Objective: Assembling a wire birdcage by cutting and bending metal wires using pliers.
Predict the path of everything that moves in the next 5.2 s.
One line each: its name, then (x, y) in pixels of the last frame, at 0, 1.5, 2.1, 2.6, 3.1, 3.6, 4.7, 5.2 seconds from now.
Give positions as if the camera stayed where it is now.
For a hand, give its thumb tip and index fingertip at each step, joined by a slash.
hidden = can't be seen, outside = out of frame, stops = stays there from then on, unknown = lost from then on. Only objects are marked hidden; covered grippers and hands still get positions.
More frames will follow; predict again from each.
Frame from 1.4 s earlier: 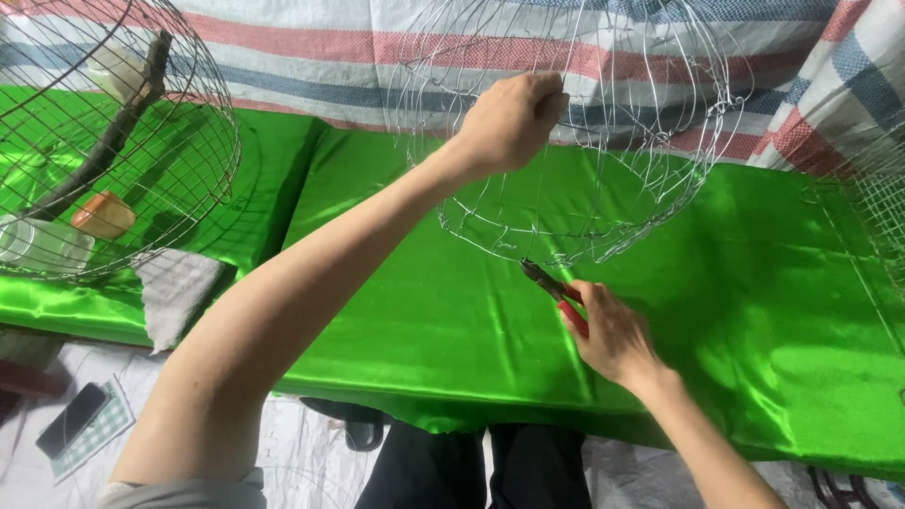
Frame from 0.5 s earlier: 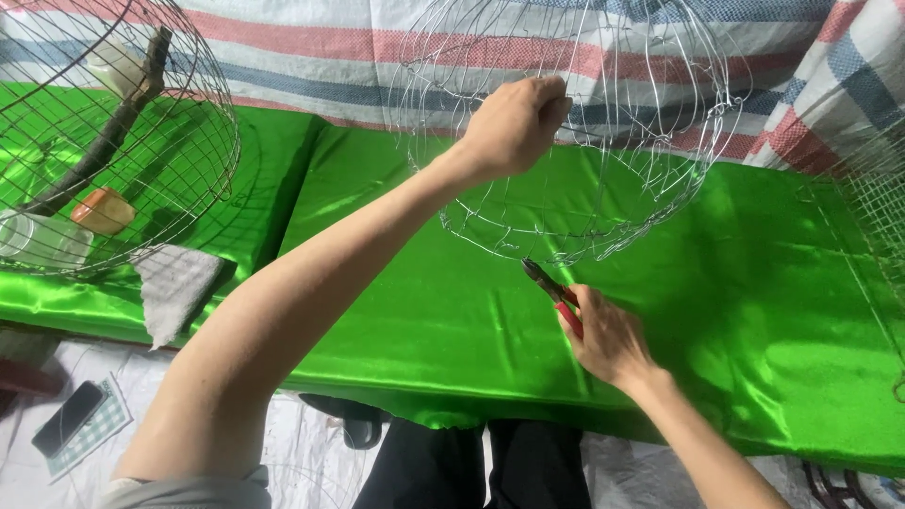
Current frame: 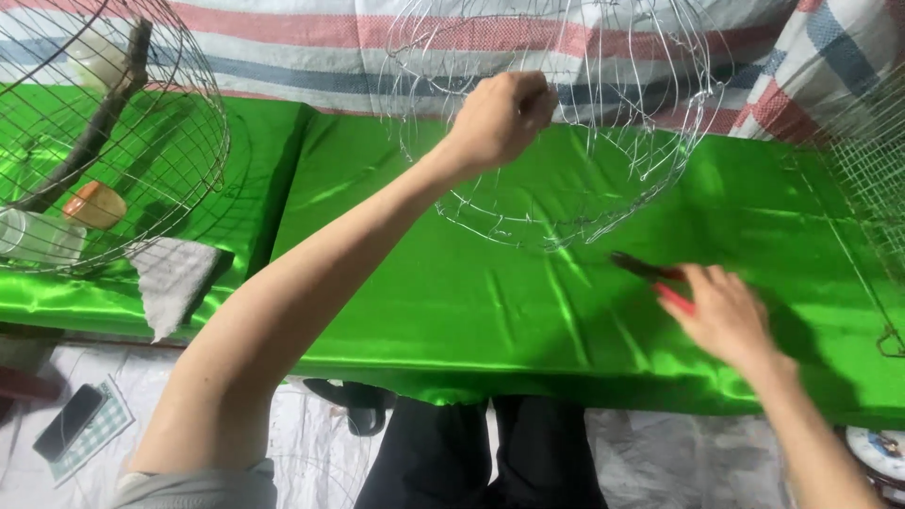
red-handled pliers: (659, 279) (753, 278) stops
silver wire birdcage frame: (552, 99) (546, 129) (550, 133) (543, 116) (556, 79) (555, 77) (557, 103) (554, 101)
long silver wire strand: hidden hidden hidden (571, 155) (624, 58) (602, 44) (642, 75) (669, 73)
left hand: (542, 94)/(541, 123) (544, 179)/(551, 182) (535, 197)/(541, 142) (513, 269)/(499, 257) (532, 234)/(544, 228) (530, 235)/(538, 228) (516, 261)/(526, 258) (512, 259)/(525, 257)
right hand: (658, 300)/(677, 275) (558, 271)/(552, 262) (523, 244)/(523, 266) (538, 224)/(530, 246) (573, 164)/(561, 195) (563, 175)/(552, 180) (562, 206)/(540, 221) (571, 199)/(546, 215)

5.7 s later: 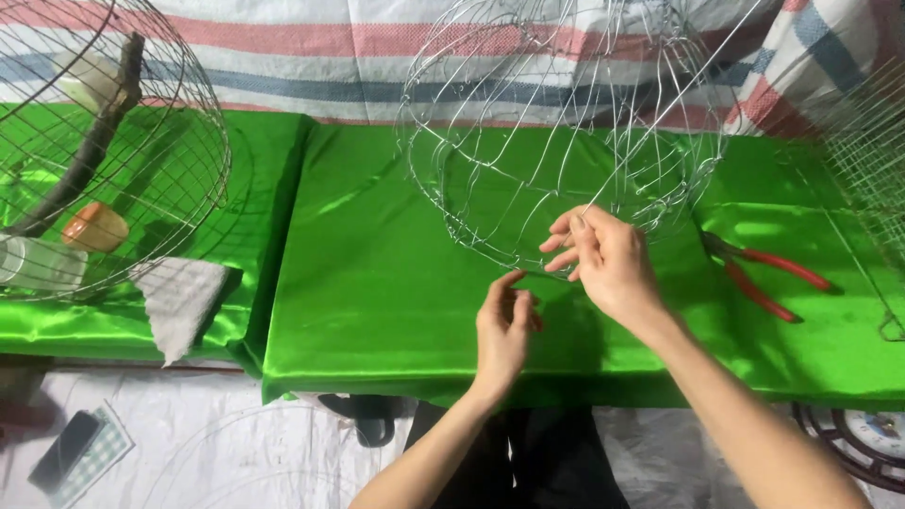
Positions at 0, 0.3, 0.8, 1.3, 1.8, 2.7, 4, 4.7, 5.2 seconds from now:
silver wire birdcage frame: (563, 120) (562, 118) (562, 115) (563, 110) (565, 104) (557, 103) (566, 123) stops
long silver wire strand: (667, 103) (671, 106) (673, 108) (746, 84) (684, 75) (626, 50) (623, 90) (636, 75) (633, 78)
left hand: (526, 294)/(524, 272) (545, 283)/(542, 261) (533, 261)/(551, 277) (546, 260)/(553, 283) (550, 262)/(569, 263) (542, 264)/(542, 299) (534, 252)/(558, 284) (534, 304)/(526, 268) (556, 198)/(560, 181)
right hand: (575, 220)/(555, 235) (580, 220)/(555, 237) (566, 234)/(547, 250) (584, 228)/(551, 233) (556, 251)/(532, 262) (559, 223)/(532, 238) (586, 203)/(585, 204) (589, 205)/(585, 202) (600, 196)/(584, 192)

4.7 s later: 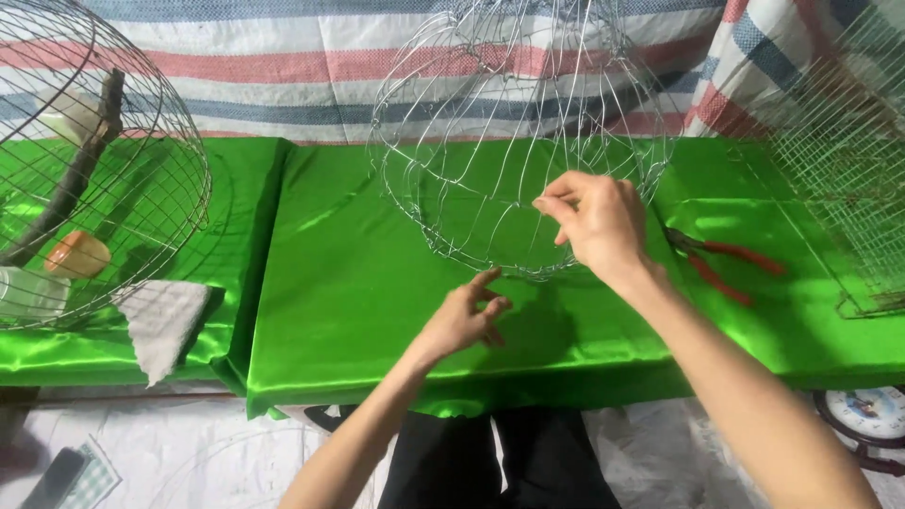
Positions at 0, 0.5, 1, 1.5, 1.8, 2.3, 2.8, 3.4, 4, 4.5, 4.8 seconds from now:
silver wire birdcage frame: (523, 127) (522, 131) (526, 130) (524, 133) (524, 137) (525, 137) (521, 130) (517, 104) (521, 119) (521, 131) (523, 133)
long silver wire strand: (575, 85) (572, 87) (571, 85) (565, 90) (563, 99) (559, 105) (552, 96) hidden hidden (544, 103) (541, 102)
left hand: (507, 303)/(499, 270) (517, 200)/(518, 184) (540, 206)/(529, 192) (537, 200)/(529, 210) (529, 201)/(525, 208) (533, 198)/(527, 204) (523, 181)/(525, 192) (520, 137)/(517, 149) (517, 165)/(518, 177) (518, 182)/(518, 192) (522, 188)/(520, 200)
right hand: (546, 204)/(543, 202) (555, 195)/(541, 193) (553, 183)/(538, 188) (549, 175)/(538, 185) (571, 186)/(555, 177) (554, 303)/(543, 300) (547, 293)/(537, 291) (506, 263)/(500, 254) (506, 277)/(499, 268) (538, 287)/(538, 258) (508, 272)/(503, 264)

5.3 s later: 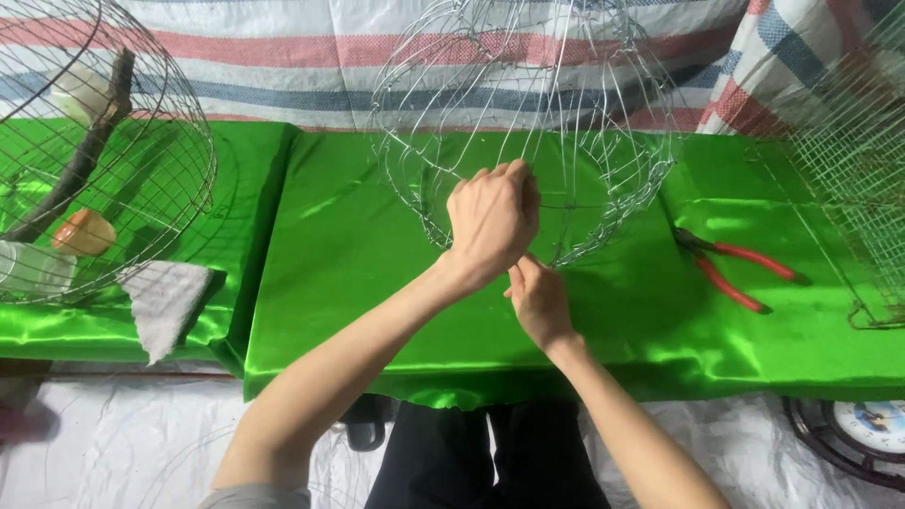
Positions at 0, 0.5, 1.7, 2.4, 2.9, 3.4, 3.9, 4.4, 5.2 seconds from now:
silver wire birdcage frame: (526, 120) (531, 100) (530, 107) (529, 118) (525, 114) (531, 108) (522, 109) (517, 117) (525, 119)
long silver wire strand: (554, 85) (568, 56) (582, 65) (569, 72) (569, 75) (578, 80) (606, 108) (625, 141) (582, 121)
left hand: (525, 183)/(525, 193) (536, 188)/(535, 197) (543, 181)/(532, 211) (529, 214)/(527, 214) (529, 211)/(528, 217) (533, 215)/(532, 217) (537, 215)/(533, 218) (540, 217)/(534, 217) (529, 215)/(528, 219)
right hand: (516, 267)/(505, 260) (516, 280)/(506, 276) (519, 276)/(506, 269) (523, 284)/(525, 256) (645, 42)/outside unknown

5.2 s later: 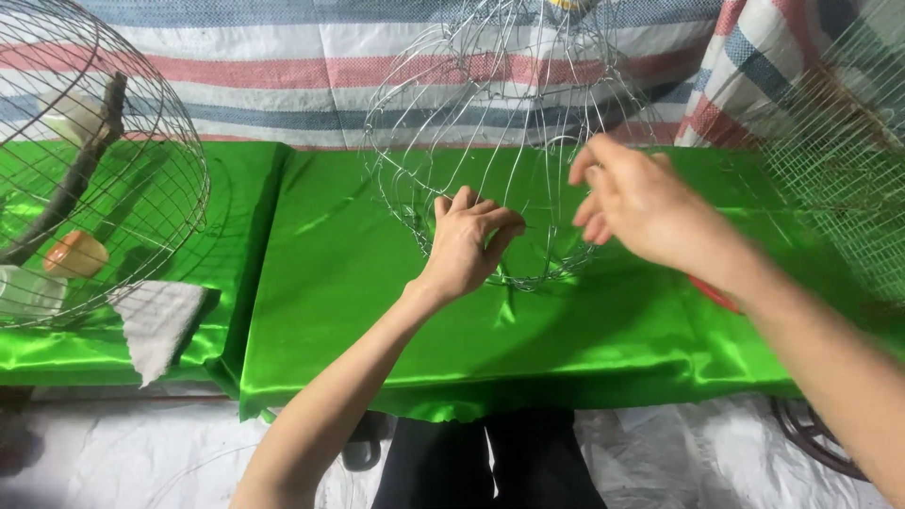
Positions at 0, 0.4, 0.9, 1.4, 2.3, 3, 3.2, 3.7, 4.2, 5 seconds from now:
long silver wire strand: (566, 139) (530, 137) (529, 156) (518, 171) (522, 159) (523, 200) (523, 205) (518, 241) (504, 319) (506, 310)
left hand: (519, 227)/(518, 231) (516, 232)/(516, 238) (520, 234)/(517, 243) (520, 234)/(518, 241) (519, 230)/(516, 237) (521, 228)/(516, 232) (522, 224)/(514, 231) (525, 213)/(515, 230) (531, 213)/(517, 229) (536, 216)/(520, 230)
right hand: (595, 178)/(576, 181) (553, 150)/(531, 162) (559, 155)/(536, 152) (551, 158)/(532, 165) (537, 203)/(547, 160) (534, 266)/(537, 247) (533, 267)/(531, 256) (517, 300)/(514, 320) (499, 392)/(508, 407) (517, 345)/(565, 422)

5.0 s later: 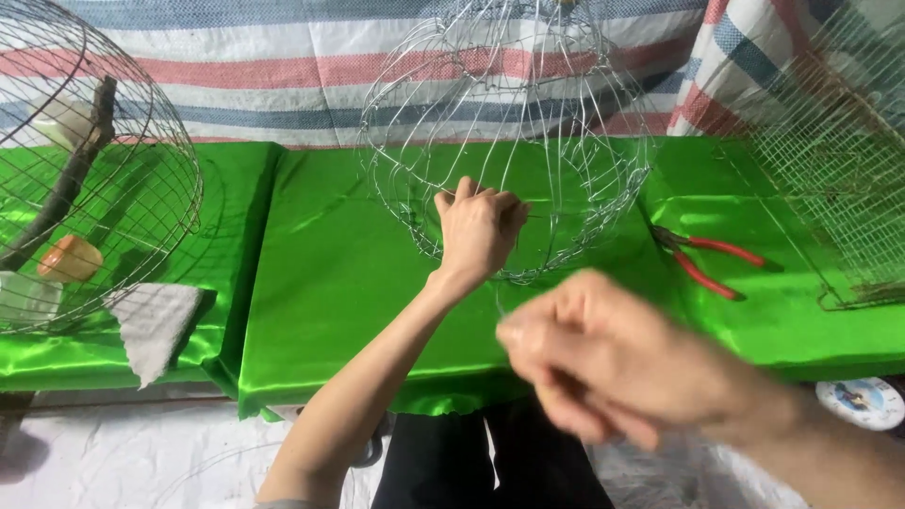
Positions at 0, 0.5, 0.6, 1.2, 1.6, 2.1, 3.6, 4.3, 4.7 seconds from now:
silver wire birdcage frame: (508, 134) (502, 129) (499, 129) (496, 134) (503, 122) stops
long silver wire strand: (499, 300) (546, 134) (543, 133) (528, 120) (536, 130) (538, 151) (519, 145) stops
right hand: (508, 331)/(557, 406) outside outside outside (570, 60)/(558, 68) (554, 110)/(547, 96) (524, 99)/(528, 95) (526, 104)/(531, 99) (527, 100)/(532, 107)

